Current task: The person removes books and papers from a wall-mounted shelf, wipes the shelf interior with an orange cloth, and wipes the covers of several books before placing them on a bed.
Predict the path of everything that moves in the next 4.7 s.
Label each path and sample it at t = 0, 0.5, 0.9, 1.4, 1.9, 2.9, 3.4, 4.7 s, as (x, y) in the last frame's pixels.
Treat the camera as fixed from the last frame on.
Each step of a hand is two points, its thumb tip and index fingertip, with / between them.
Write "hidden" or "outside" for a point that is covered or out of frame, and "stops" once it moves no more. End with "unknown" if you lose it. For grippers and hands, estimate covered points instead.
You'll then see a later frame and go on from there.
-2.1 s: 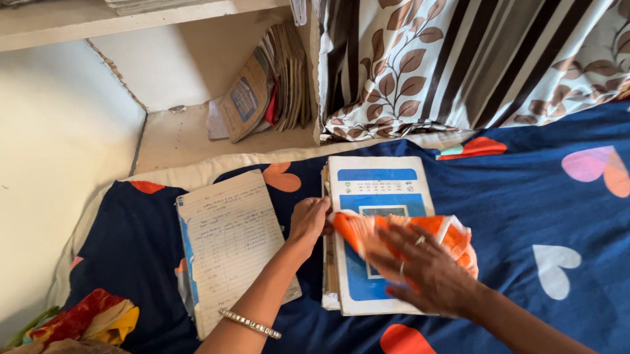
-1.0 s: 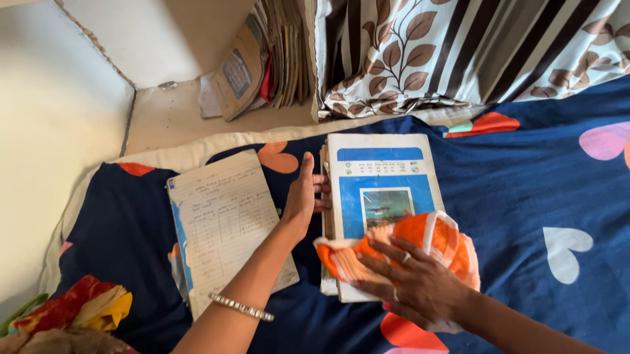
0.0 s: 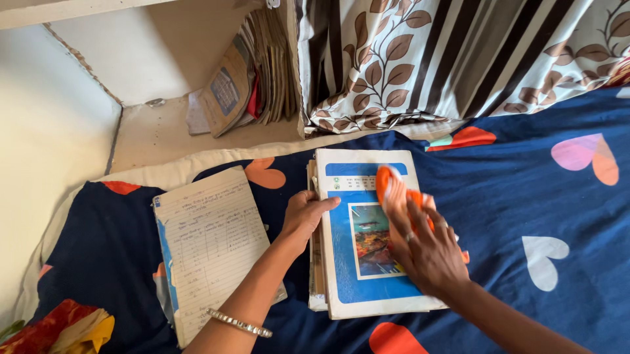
orange and white cloth: (408, 208) (498, 294) (498, 294) (498, 294) (498, 294) (498, 294) (498, 294) (379, 164)
notebook with blue cover and handwritten back page: (376, 234) (400, 238) (444, 203) (450, 184) (427, 144) (407, 215) (387, 236) (379, 228)
left hand: (338, 200)/(329, 202) (362, 196)/(342, 179) (398, 161)/(376, 135) (360, 172)/(348, 148) (323, 148)/(322, 136) (334, 235)/(334, 226) (329, 261)/(341, 262) (332, 215)/(317, 182)
right hand: (395, 247)/(398, 210) (490, 224)/(489, 212) (523, 144)/(481, 171) (497, 142)/(488, 124) (539, 89)/(500, 80) (452, 218)/(440, 193) (461, 258)/(480, 212) (355, 172)/(361, 149)

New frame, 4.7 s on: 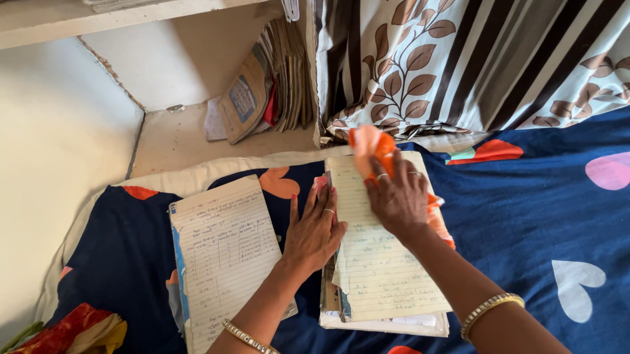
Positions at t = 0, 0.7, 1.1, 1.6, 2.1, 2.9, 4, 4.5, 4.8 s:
orange and white cloth: (394, 172) (512, 263) stops
notebook with blue cover and handwritten back page: (389, 241) (389, 241) (393, 242) (326, 203) (228, 251) stops
pink Hindi textbook: (321, 185) (321, 185) (321, 185) (321, 185) (321, 185) (321, 185) (373, 235) (403, 190) (387, 195)
left hand: (344, 222)/(329, 189) (341, 216)/(327, 190) (333, 222)/(333, 221) (262, 193)/(269, 210) (177, 249)/(165, 242) (171, 247)/(168, 242) (322, 232)/(310, 197) (373, 187)/(349, 174) (382, 180)/(369, 175)
right hand: (369, 180)/(375, 156) (475, 242)/(490, 221) (421, 233)/(432, 230) (368, 192)/(369, 173) (259, 230)/(262, 216) (262, 238)/(276, 221) (395, 248)/(440, 223) (432, 192)/(447, 182) (404, 231)/(411, 227)

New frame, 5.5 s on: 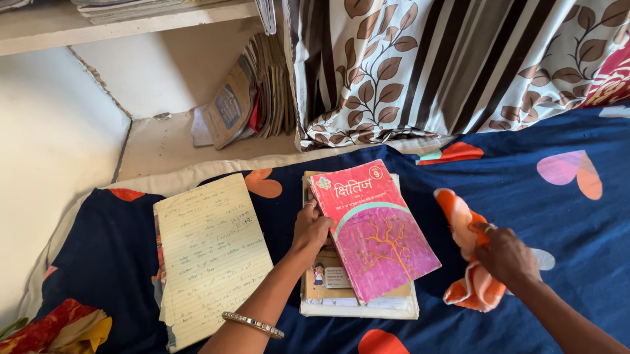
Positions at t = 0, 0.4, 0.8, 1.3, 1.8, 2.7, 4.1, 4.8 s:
orange and white cloth: (472, 256) (361, 234) (362, 200) (375, 189) (365, 245) (385, 197) (439, 188) (433, 221)
pink Hindi textbook: (374, 229) (352, 221) (352, 221) (352, 221) (352, 221) (352, 221) (407, 205) (358, 227)
left hand: (331, 223)/(322, 202) (307, 193)/(324, 203) (297, 193)/(314, 201) (325, 211)/(310, 199) (304, 196)/(321, 201) (325, 205)/(308, 199) (361, 186)/(351, 188) (330, 212)/(330, 211)
right hand: (473, 250)/(473, 223) (354, 263)/(352, 223) (328, 212)/(320, 189) (344, 192)/(351, 167) (335, 266)/(327, 235) (356, 205)/(362, 179) (418, 204)/(431, 152) (418, 211)/(426, 186)

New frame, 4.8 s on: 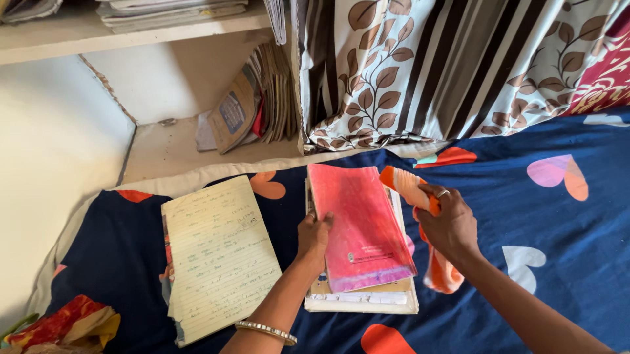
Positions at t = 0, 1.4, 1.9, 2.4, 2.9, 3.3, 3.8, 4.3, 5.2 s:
orange and white cloth: (430, 221) (362, 285) (457, 305) (456, 300) (456, 300) (456, 300) (456, 300) (456, 300) (464, 299)
pink Hindi textbook: (359, 226) (356, 222) (363, 226) (403, 202) (499, 186) (487, 202) (479, 204) stops
tan illustrated school diary: (325, 280) (325, 280) (325, 280) (325, 280) (325, 280) (325, 280) (325, 280) (325, 280) (369, 241)
left hand: (332, 212)/(332, 212) (301, 191)/(323, 208) (339, 213)/(334, 207) (389, 185)/(384, 173) (388, 229)/(379, 208) (384, 225)/(378, 196) (384, 229)/(381, 198) (347, 207)/(336, 185) (325, 227)/(313, 213)
right hand: (416, 210)/(424, 187) (381, 308)/(349, 282) (431, 262)/(439, 252) (422, 207)/(426, 198) (534, 201)/(535, 185) (520, 219)/(520, 206) (506, 215)/(522, 205) (420, 219)/(425, 207) (443, 285)/(440, 264)

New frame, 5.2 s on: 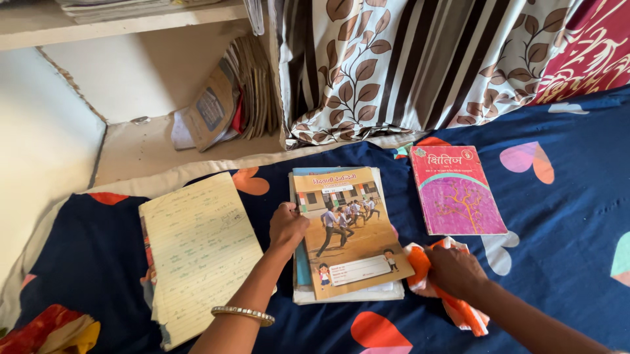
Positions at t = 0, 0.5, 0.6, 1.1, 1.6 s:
orange and white cloth: (443, 280) (374, 211) (353, 226) (352, 225) (348, 185)
right hand: (423, 268)/(419, 249) (395, 204)/(396, 191) (373, 222)/(379, 200) (327, 243)/(319, 213) (314, 187)/(317, 164)

